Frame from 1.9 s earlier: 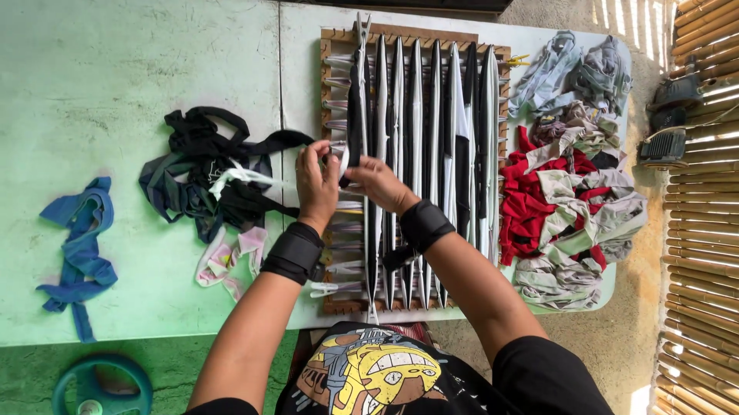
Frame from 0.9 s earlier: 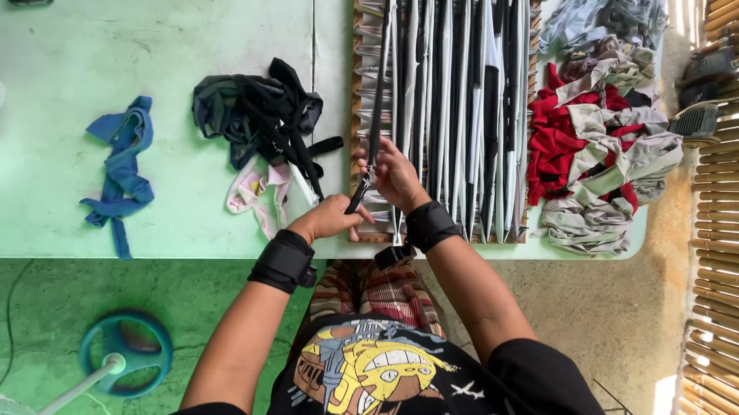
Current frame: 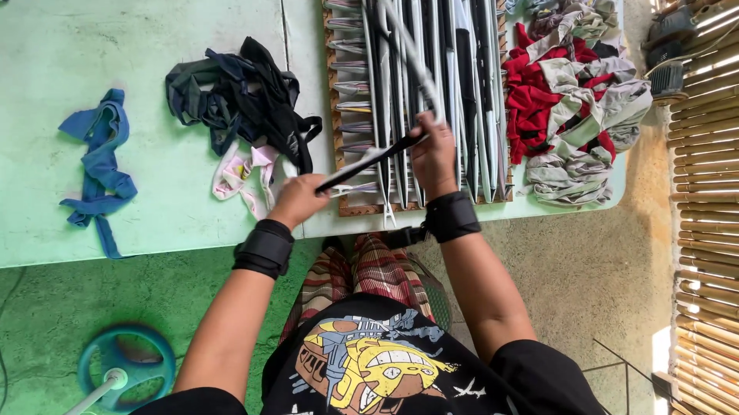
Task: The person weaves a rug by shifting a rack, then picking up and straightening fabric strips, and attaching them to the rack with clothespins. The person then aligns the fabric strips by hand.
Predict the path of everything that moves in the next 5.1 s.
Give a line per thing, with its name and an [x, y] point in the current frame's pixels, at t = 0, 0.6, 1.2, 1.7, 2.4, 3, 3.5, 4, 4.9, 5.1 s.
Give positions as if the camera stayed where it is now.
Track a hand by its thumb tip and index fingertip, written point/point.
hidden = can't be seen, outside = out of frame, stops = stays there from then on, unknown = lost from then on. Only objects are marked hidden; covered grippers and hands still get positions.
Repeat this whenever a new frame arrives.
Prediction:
black fabric strip: [375, 158] [338, 216] [348, 184] [353, 182] [353, 202] [337, 209] [328, 208] stops
white fabric strip: [418, 75] [321, 213] [391, 166] [379, 177] [359, 196] [337, 198] [329, 197] [326, 199] [313, 196] [312, 196]
left hand: [328, 192]/[324, 190] [280, 218]/[260, 186] [336, 146]/[341, 153] [357, 182]/[360, 195] [361, 203]/[363, 219] [371, 207]/[367, 224] [369, 211]/[358, 220] [362, 214]/[355, 220] [363, 214]/[353, 217] [361, 215]/[352, 212]
right hand: [423, 117]/[423, 118] [372, 176]/[373, 178] [389, 184]/[380, 185] [391, 191]/[386, 185] [376, 233]/[376, 228] [372, 240]/[368, 236] [370, 198]/[355, 192] [370, 196]/[368, 199] [369, 192]/[364, 194] [368, 193]/[362, 194]

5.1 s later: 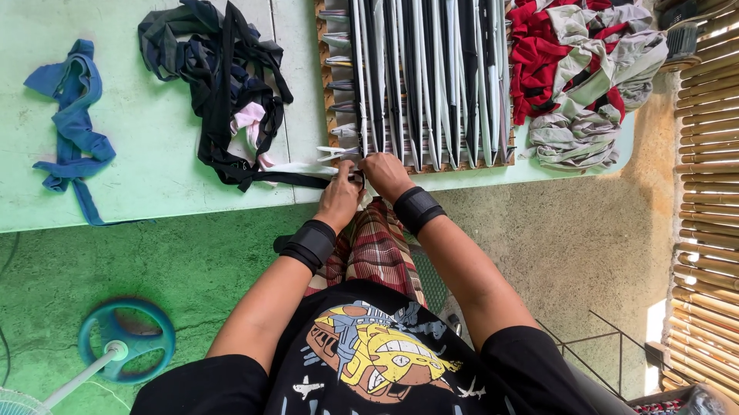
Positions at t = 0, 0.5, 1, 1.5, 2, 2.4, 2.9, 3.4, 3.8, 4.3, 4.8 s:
black fabric strip: [323, 182] [325, 183] [321, 184] [315, 183] [351, 194] [352, 187] [319, 182] [318, 185] [305, 183] [298, 180] [355, 177]
white fabric strip: [309, 169] [311, 170] [309, 170] [306, 171] [313, 179] [277, 165] [293, 163] [293, 167] [290, 164] [281, 166] [276, 169]
left hand: [361, 190]/[352, 186] [359, 189]/[351, 186] [351, 185]/[349, 186] [351, 181]/[350, 183] [282, 167]/[271, 167] [337, 172]/[330, 172] [360, 185]/[351, 187] [349, 186]/[346, 172] [353, 186]/[341, 181] [356, 170]/[352, 169] [348, 174]/[348, 171]

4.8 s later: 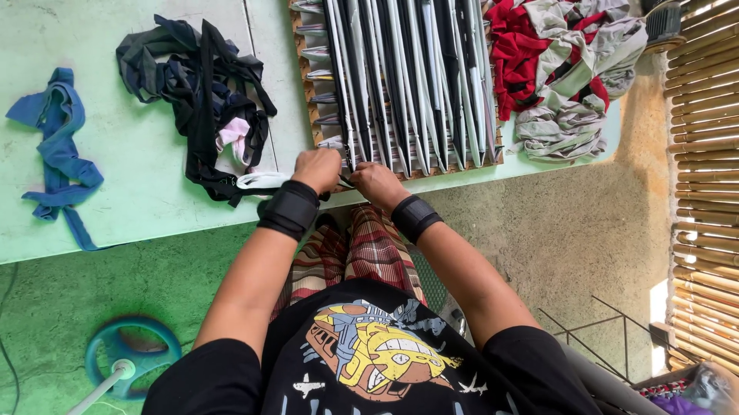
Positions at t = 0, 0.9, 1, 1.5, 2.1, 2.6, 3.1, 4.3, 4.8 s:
black fabric strip: [344, 183] [275, 193] [278, 192] [277, 194] [263, 194] [305, 137] hidden outside outside
white fabric strip: [263, 180] [270, 181] [271, 180] [272, 182] [263, 183] [287, 107] hidden [357, 24] [363, 30]
white clothespin: hidden [372, 189] [374, 188] [362, 197] [356, 191] stops
left hand: [337, 181]/[336, 177] [339, 159]/[341, 156] [339, 159]/[342, 157] [346, 160]/[343, 158] [336, 178]/[333, 159] [264, 77]/[248, 51] unknown
right hand: [354, 184]/[354, 184] [362, 205]/[394, 203] [363, 206]/[392, 204] [359, 219]/[380, 218] [361, 189]/[369, 185] [380, 194]/[372, 180] [344, 128]/[353, 89] [350, 12]/[359, 7] [365, 15]/[357, 13]

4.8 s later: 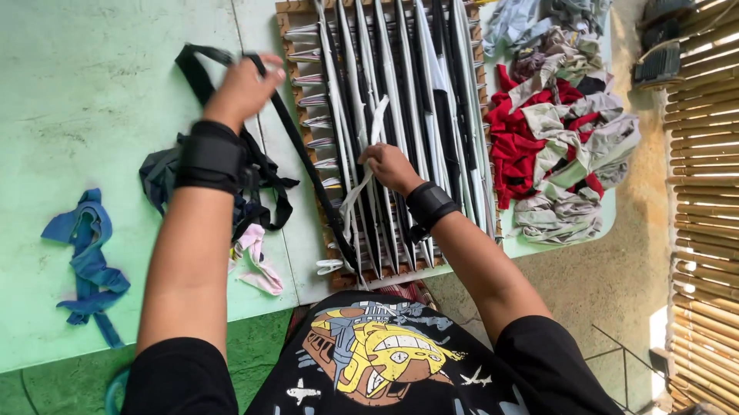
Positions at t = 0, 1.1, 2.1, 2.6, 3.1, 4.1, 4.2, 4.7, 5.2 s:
black fabric strip: [294, 138] [349, 109] [363, 129] [353, 125] [364, 104] [359, 137] [357, 139] [382, 126] [358, 126]
white fabric strip: [368, 171] [403, 182] [408, 187] [400, 181] [408, 168] [399, 204] [397, 211] [410, 194] [400, 203]
left hand: [282, 71]/[280, 64] [189, 110]/[148, 84] [271, 117]/[264, 115] [187, 107]/[162, 91] [312, 130]/[307, 126] [309, 139]/[305, 135] [341, 143]/[339, 137] [252, 141]/[243, 133] [248, 157]/[231, 131]
right hand: [369, 159]/[362, 156] [432, 111]/[430, 125] [435, 124]/[435, 130] [421, 107]/[425, 109] [415, 103]/[421, 104] [412, 135]/[401, 120] [379, 156]/[369, 128] [470, 110]/[458, 119] [399, 125]/[392, 118]

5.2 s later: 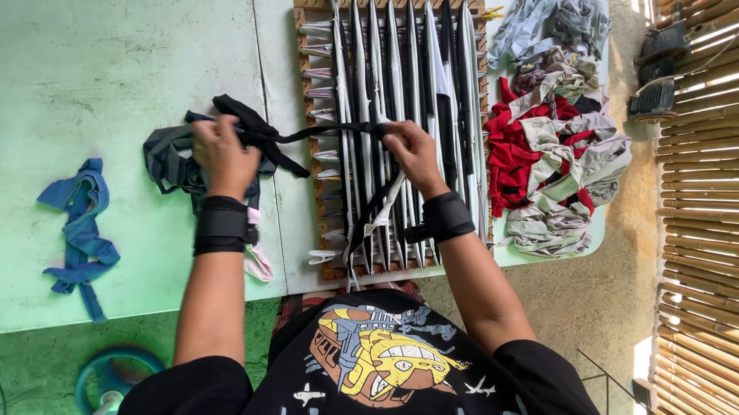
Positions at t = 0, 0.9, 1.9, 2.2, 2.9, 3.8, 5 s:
black fabric strip: [358, 128] [382, 131] stops
white fabric strip: [387, 205] [331, 178] [363, 164] stops
red fabric strip: [509, 159] [513, 157] [502, 152] [476, 130] [505, 148] [500, 153] [505, 141]
bunch of beige-grey fabric strips: [568, 166] [568, 166] [568, 166] [568, 166] [572, 158] [592, 181] [592, 180]
left hand: [248, 150]/[233, 124] [315, 97]/[308, 91] [437, 137]/[440, 134] [365, 93]/[366, 88] [433, 144]/[437, 143] [524, 175]/[520, 167] [409, 119]/[403, 118]
right hand: [397, 130]/[391, 123] [464, 162]/[483, 142] [481, 172]/[484, 153] [498, 185]/[503, 168] [528, 169]/[536, 149] [558, 193]/[567, 174] [584, 171]/[602, 166]

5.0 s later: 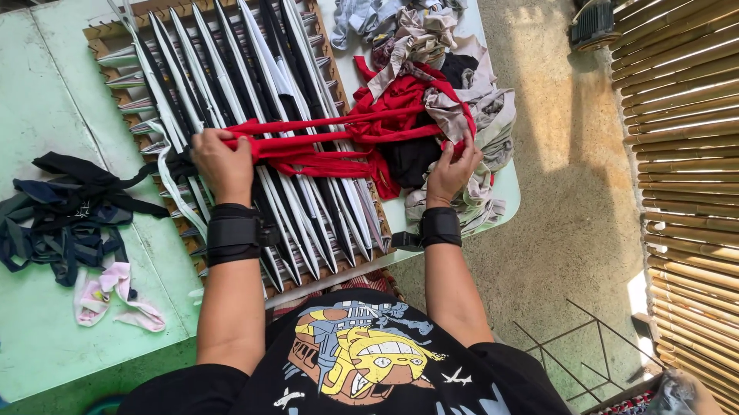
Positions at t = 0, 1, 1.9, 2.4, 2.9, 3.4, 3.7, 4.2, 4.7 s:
red fabric strip: [318, 144] [299, 161] [276, 161] [272, 170] [252, 182] [221, 167] [232, 164] stops
left hand: [244, 139]/[232, 141] [300, 182]/[295, 160] [237, 189]/[232, 184] [251, 199]/[258, 205] [257, 222]/[251, 196] [237, 200]/[222, 165] [236, 183]/[236, 181] [229, 182]/[237, 183] [180, 179]/[185, 177]
right hand: [451, 141]/[470, 131] [290, 178]/[269, 155] [320, 182]/[320, 176] [352, 140]/[352, 134] [282, 184]/[261, 183] [237, 166]/[234, 159] [245, 145]/[246, 140] [264, 138]/[267, 134] [280, 139]/[285, 124]

